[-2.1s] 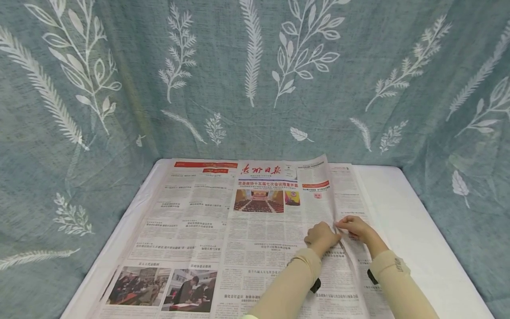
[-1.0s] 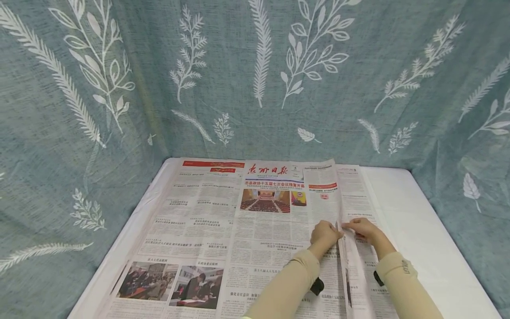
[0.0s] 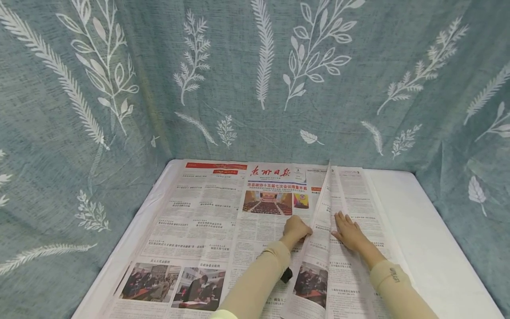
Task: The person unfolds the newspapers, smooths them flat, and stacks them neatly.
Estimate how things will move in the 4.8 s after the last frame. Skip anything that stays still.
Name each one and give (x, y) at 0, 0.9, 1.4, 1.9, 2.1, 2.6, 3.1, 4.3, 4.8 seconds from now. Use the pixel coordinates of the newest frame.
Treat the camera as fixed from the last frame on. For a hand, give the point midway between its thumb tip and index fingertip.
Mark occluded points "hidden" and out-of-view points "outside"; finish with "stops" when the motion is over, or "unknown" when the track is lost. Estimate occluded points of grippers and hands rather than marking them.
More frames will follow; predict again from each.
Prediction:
newspaper with red masthead and color photos: (299, 232) (304, 232) (309, 232) (310, 232) (311, 232) (307, 232) (298, 232) (290, 233) (280, 233)
left hand: (298, 231) (269, 227) (256, 227) (248, 229) (249, 228) (237, 228) (222, 223) (222, 231) (201, 230)
right hand: (322, 222) (326, 222) (333, 223) (329, 225) (318, 228) unknown

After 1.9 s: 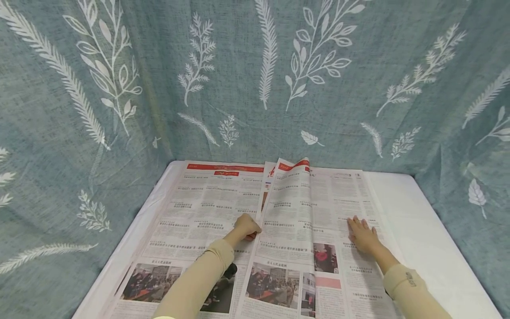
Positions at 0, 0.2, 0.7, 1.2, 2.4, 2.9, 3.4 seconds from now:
newspaper with red masthead and color photos: (311, 233) (312, 233) (309, 233) (300, 233) (291, 234) (282, 234) (273, 233)
left hand: (249, 230) (250, 229) (238, 229) (223, 224) (223, 232) (203, 231) (183, 231)
right hand: (330, 226) (319, 229) unknown

